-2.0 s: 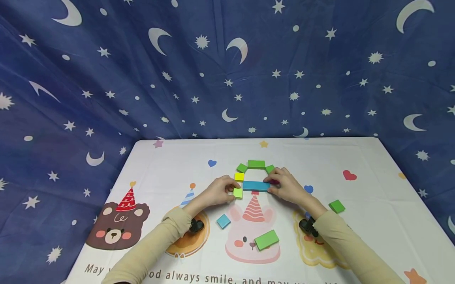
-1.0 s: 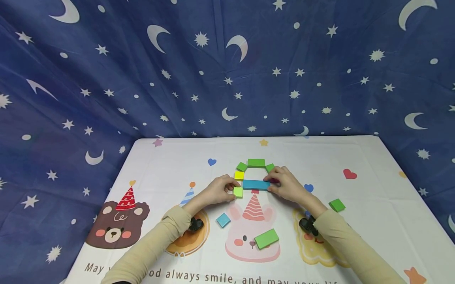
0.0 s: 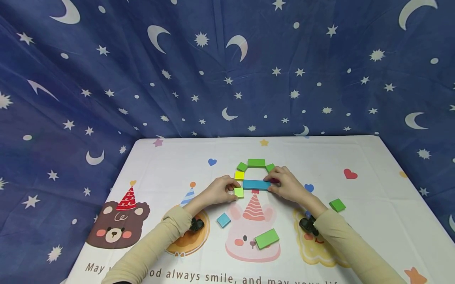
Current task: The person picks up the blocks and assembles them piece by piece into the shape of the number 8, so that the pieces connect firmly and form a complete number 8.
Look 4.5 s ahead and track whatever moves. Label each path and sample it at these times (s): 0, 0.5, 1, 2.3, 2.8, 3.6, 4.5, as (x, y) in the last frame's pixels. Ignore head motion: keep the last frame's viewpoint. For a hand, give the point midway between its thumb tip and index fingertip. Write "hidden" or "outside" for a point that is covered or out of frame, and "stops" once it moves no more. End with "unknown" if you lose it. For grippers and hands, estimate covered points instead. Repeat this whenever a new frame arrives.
small blue square block: (223, 220) (223, 220) (223, 220) (223, 220) (224, 220) (224, 220) (230, 213)
left hand: (238, 193) (235, 192) (228, 192) (220, 216) (222, 220) (223, 219) (228, 215)

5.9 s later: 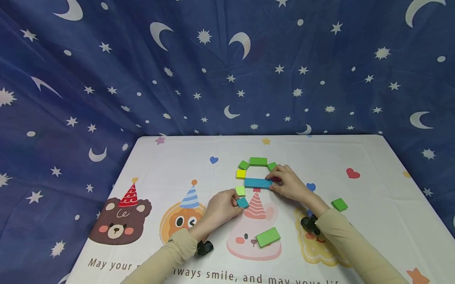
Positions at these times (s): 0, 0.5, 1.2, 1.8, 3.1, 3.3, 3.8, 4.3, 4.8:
right hand: (267, 183) (267, 183) (267, 183) (267, 183) (274, 193) (275, 198) (274, 213) (273, 225) (271, 233)

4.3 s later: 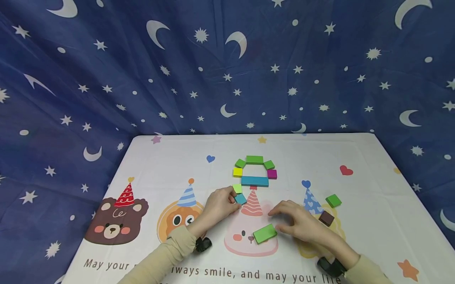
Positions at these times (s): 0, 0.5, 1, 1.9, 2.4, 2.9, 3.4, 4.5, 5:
long green rectangular block: (264, 234) (264, 233) (264, 234) (264, 233) (264, 233) (264, 229) (261, 220) (258, 207) (257, 206)
right hand: (270, 222) (268, 230) (267, 231) (267, 231) (267, 232) (267, 228) (265, 220) (263, 207) (262, 207)

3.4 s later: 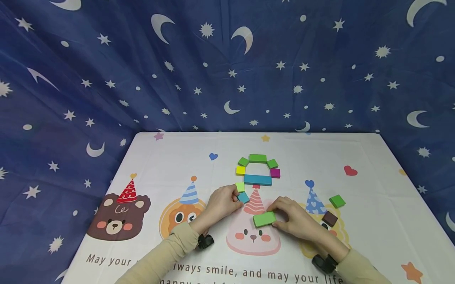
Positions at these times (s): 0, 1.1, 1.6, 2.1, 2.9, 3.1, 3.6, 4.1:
long green rectangular block: (264, 219) (261, 206) stops
right hand: (268, 219) (265, 206) stops

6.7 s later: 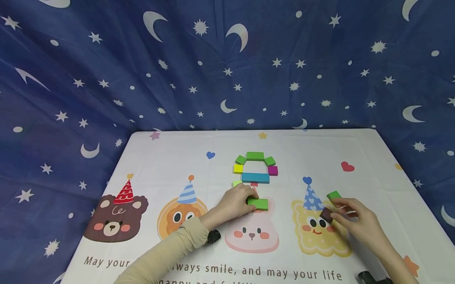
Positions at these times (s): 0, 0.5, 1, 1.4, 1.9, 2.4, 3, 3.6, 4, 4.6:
dark brown square block: (327, 215) (327, 215) (328, 214) (327, 214) (328, 214) (328, 213) (322, 210) (315, 206) (307, 203) (294, 198)
right hand: (330, 207) (331, 215) (330, 217) (330, 217) (331, 217) (330, 217) (324, 213) (317, 208) (310, 205) (296, 200)

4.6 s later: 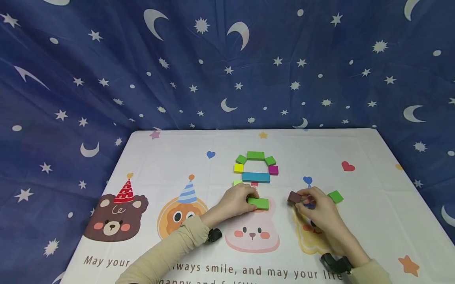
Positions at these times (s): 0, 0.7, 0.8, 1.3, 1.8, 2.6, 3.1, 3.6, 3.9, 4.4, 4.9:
dark brown square block: (294, 198) (283, 196) (282, 196) (278, 196) (276, 196) stops
right hand: (297, 200) (285, 199) (285, 199) (281, 198) (278, 197) (276, 198) (276, 198) (276, 199) (276, 199) (276, 199) (278, 195)

